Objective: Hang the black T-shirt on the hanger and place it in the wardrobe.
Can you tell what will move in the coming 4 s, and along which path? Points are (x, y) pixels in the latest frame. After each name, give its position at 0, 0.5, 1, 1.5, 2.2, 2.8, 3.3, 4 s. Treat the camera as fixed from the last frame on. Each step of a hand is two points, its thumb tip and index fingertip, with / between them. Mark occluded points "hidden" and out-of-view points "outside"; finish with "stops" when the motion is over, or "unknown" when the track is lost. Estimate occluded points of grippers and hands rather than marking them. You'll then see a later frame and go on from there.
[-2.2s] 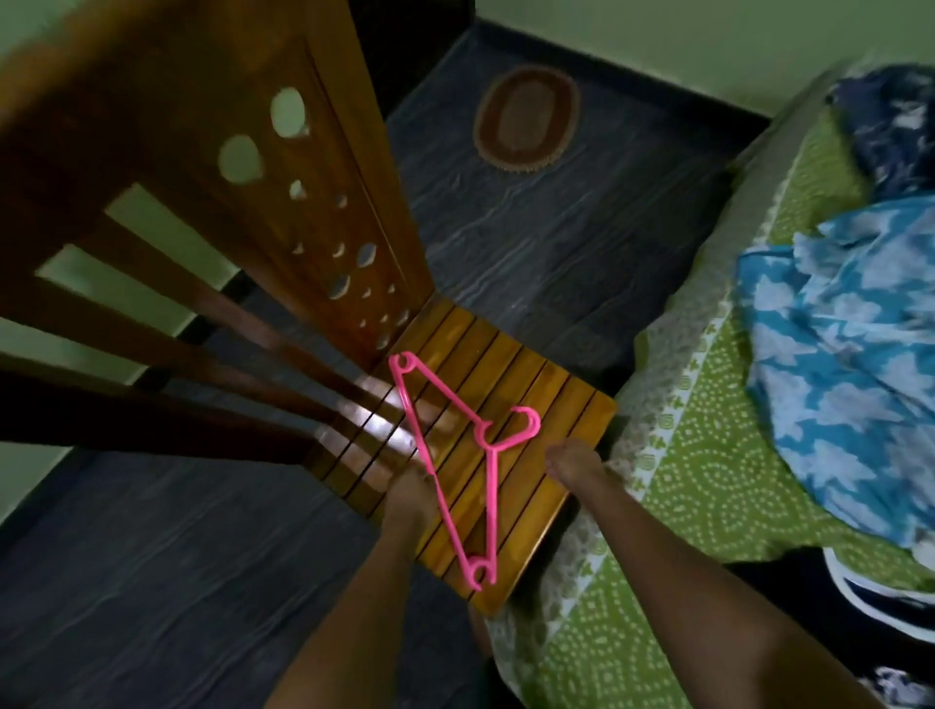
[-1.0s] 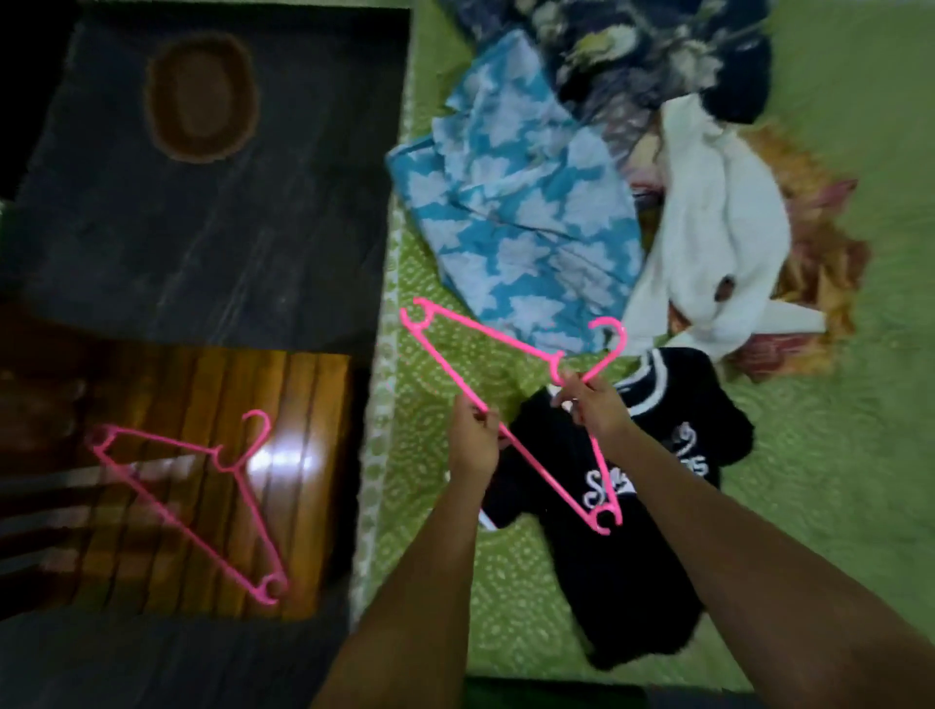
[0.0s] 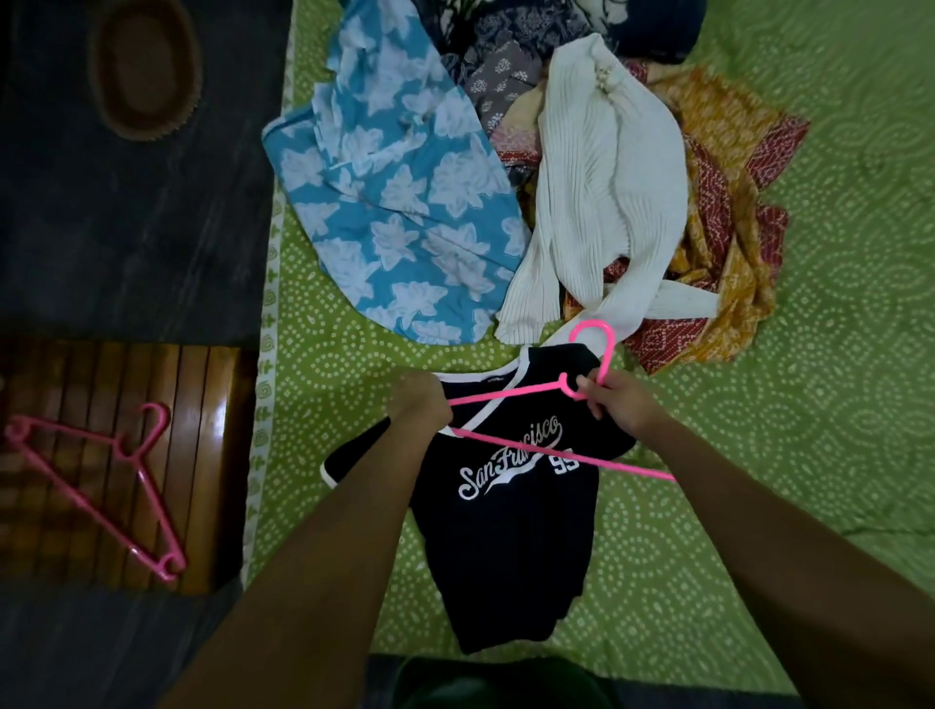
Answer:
pink plastic hanger: (570, 414) (544, 413) (806, 500) hidden hidden hidden hidden hidden
black printed T-shirt: (507, 497) (509, 532) outside hidden hidden hidden hidden hidden
left hand: (441, 413)/(423, 388) (497, 393)/(480, 368) (695, 562)/(673, 471) unknown
right hand: (572, 379)/(586, 410) (532, 370)/(540, 401) (581, 595)/(625, 521) unknown

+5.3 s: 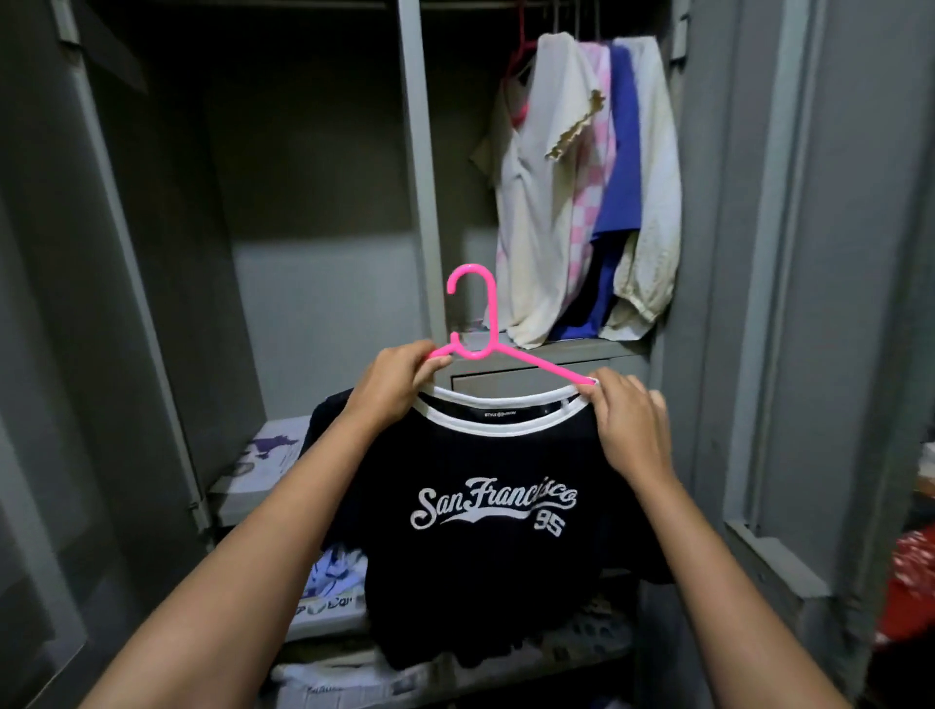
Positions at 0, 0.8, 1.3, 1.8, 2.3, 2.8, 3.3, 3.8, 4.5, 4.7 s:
pink plastic hanger: (494, 351) (527, 63) (500, 41) (493, 63) (481, 59) (481, 59) hidden hidden hidden hidden
black printed T-shirt: (485, 526) (545, 235) (513, 185) (516, 197) (473, 188) (473, 188) (473, 188) hidden hidden hidden
left hand: (447, 355)/(436, 369) (459, 175)/(428, 129) (470, 149)/(431, 96) (466, 152)/(430, 98) (414, 240)/(381, 229) (406, 379)/(406, 384) (727, 543)/(710, 531) unknown
right hand: (587, 383)/(593, 398) (617, 51)/(613, 49) (546, 27)/(546, 28) (546, 48)/(544, 35) (506, 228)/(550, 223) (531, 425)/(582, 433) outside unknown

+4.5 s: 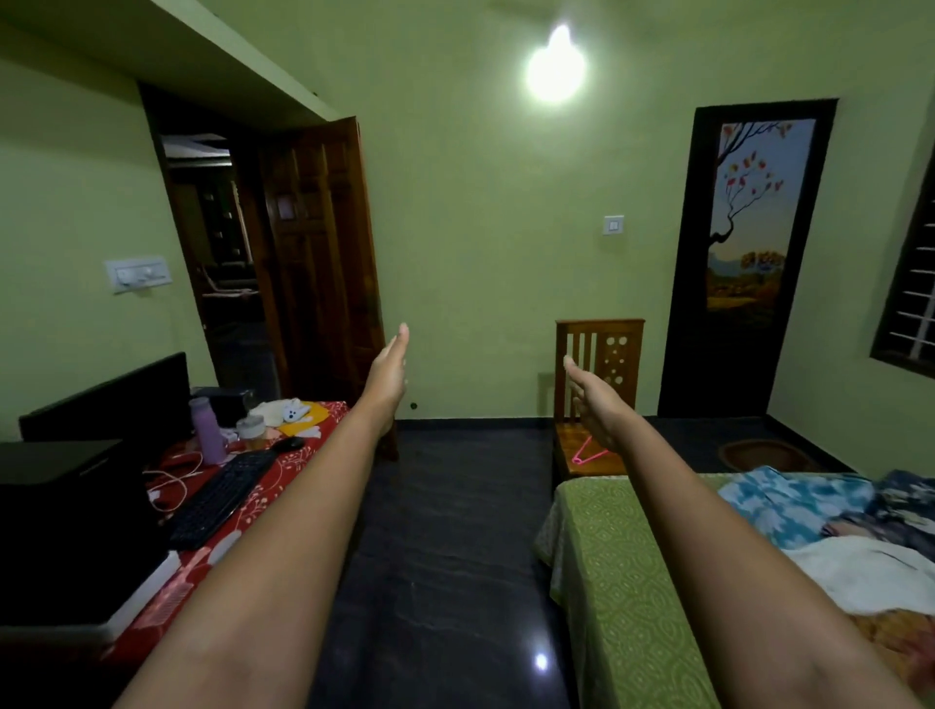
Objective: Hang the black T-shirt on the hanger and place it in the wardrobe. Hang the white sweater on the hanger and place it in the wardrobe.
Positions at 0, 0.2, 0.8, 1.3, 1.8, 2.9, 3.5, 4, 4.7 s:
white ribbed sweater: (862, 573) (862, 573) (862, 573) (862, 573) (862, 573) (862, 573) (838, 563) (722, 558) (723, 578)
left hand: (409, 329)/(403, 336) (410, 323)/(404, 330) (452, 274)/(448, 280) (574, 264)/(580, 270) (652, 277)/(669, 284) (784, 524)/(779, 535) (782, 542)/(777, 546) (690, 505)/(691, 506) (740, 539)/(775, 547)
right hand: (555, 359)/(560, 371) (523, 344)/(531, 360) (516, 285)/(526, 295) (629, 284)/(647, 296) (698, 311)/(725, 329) (819, 561)/(819, 561) (820, 580)/(821, 590) (729, 580)/(733, 592) (748, 561)/(753, 557)

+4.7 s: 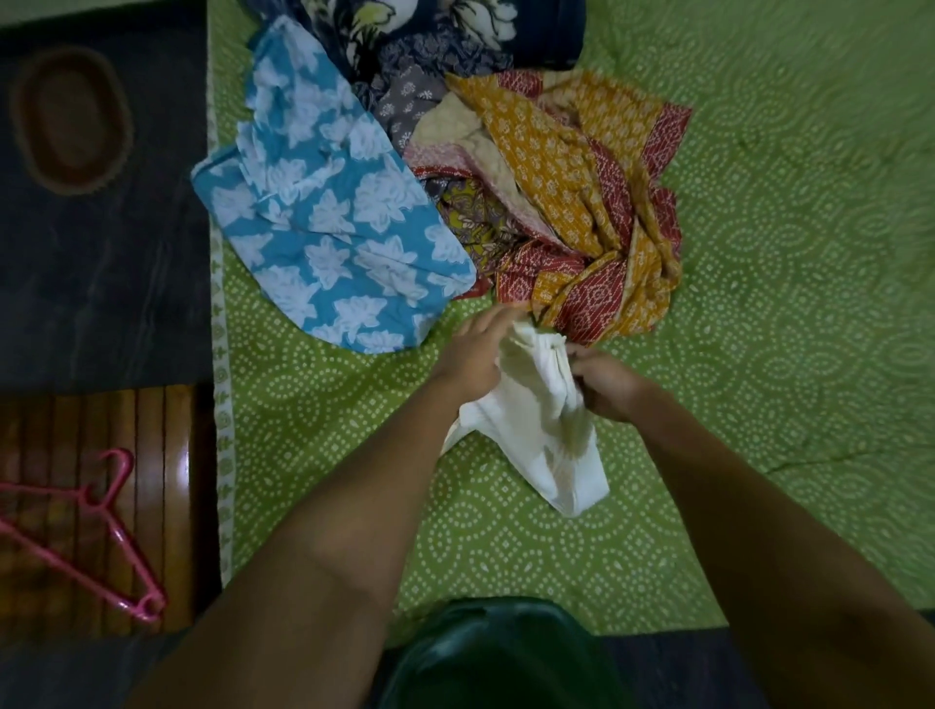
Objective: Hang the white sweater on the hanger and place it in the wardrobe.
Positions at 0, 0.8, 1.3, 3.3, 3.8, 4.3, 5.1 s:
pink plastic hanger: (88, 529) (88, 529) (88, 529) (88, 529) (88, 529) (106, 521) (519, 361)
white ribbed sweater: (538, 409) (491, 428) (469, 586) (434, 427) stops
left hand: (493, 364)/(521, 310) (357, 546)/(364, 503) outside outside unknown
right hand: (552, 376)/(532, 358) (645, 418)/(623, 383) outside (76, 476)/(137, 439) (83, 519)/(85, 535) (76, 486)/(90, 502) (541, 337)/(531, 351)

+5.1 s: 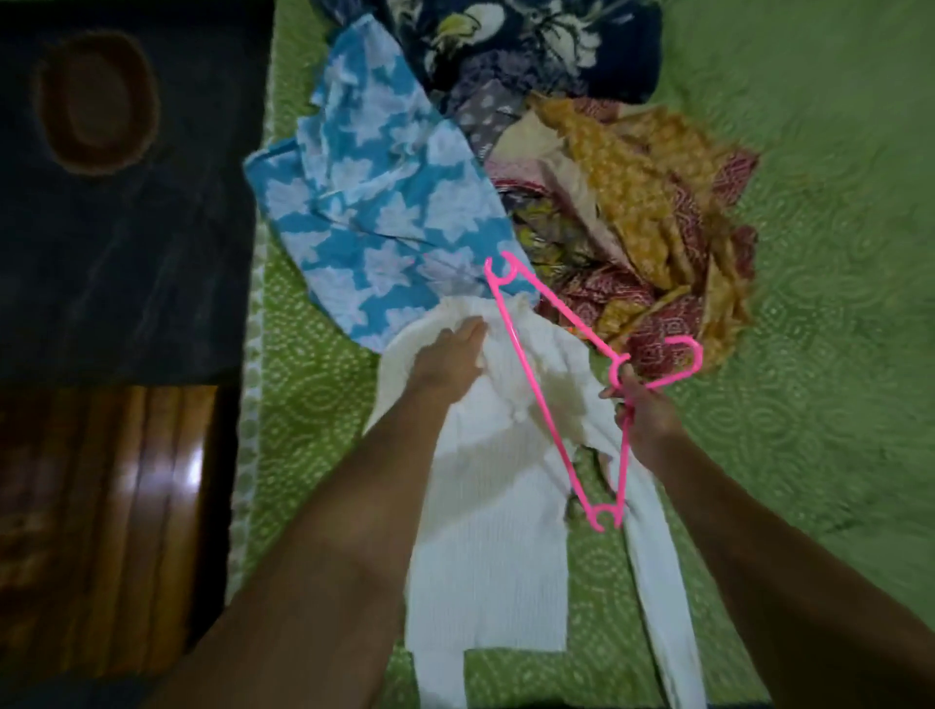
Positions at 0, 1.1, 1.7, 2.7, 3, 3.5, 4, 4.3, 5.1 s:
pink plastic hanger: (592, 392) (589, 356) (733, 393) hidden hidden hidden hidden hidden hidden
white ribbed sweater: (494, 482) (511, 504) (555, 544) (919, 637) hidden hidden hidden hidden hidden
left hand: (481, 360)/(480, 317) (532, 391)/(478, 326) (573, 404)/(533, 402) unknown
right hand: (621, 368)/(611, 382) (570, 319)/(582, 345) (689, 336)/(700, 371) outside unknown

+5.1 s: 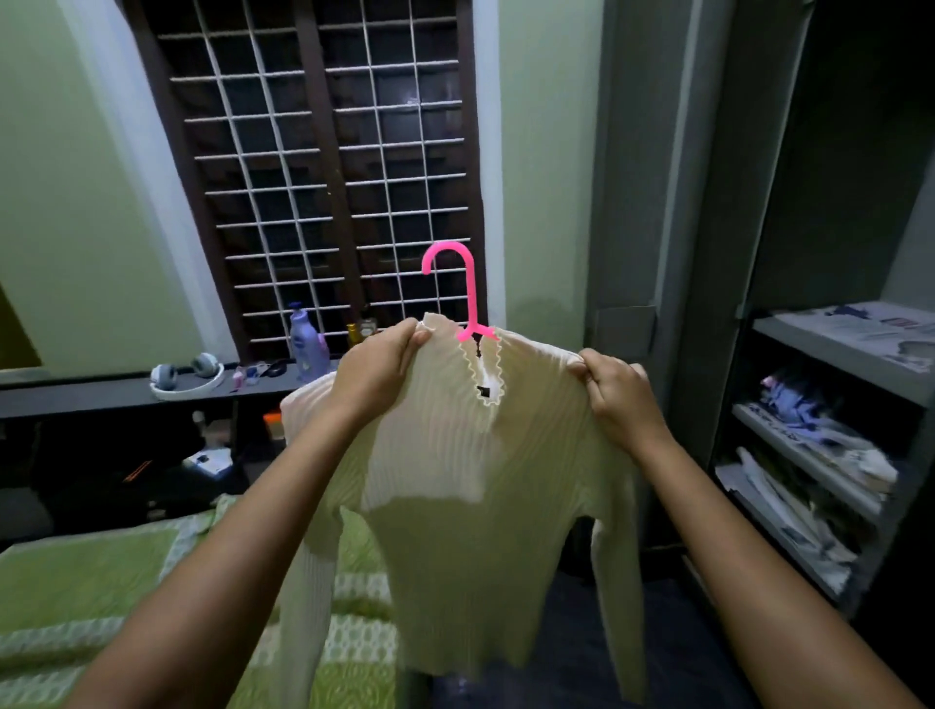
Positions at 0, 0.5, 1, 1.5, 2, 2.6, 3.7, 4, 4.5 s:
pink plastic hanger: (475, 336) (596, 303) (758, 289) (857, 262) (911, 184) outside outside outside hidden
white ribbed sweater: (465, 497) (582, 397) (713, 370) (783, 345) (795, 314) outside outside outside outside
left hand: (427, 327)/(414, 343) (568, 287)/(558, 298) (714, 272)/(703, 284) (804, 243)/(809, 262) (862, 191)/(859, 209) outside outside outside outside
right hand: (585, 368)/(584, 384) (653, 312)/(664, 330) (806, 310)/(815, 322) (906, 287)/(908, 307) outside outside outside outside outside

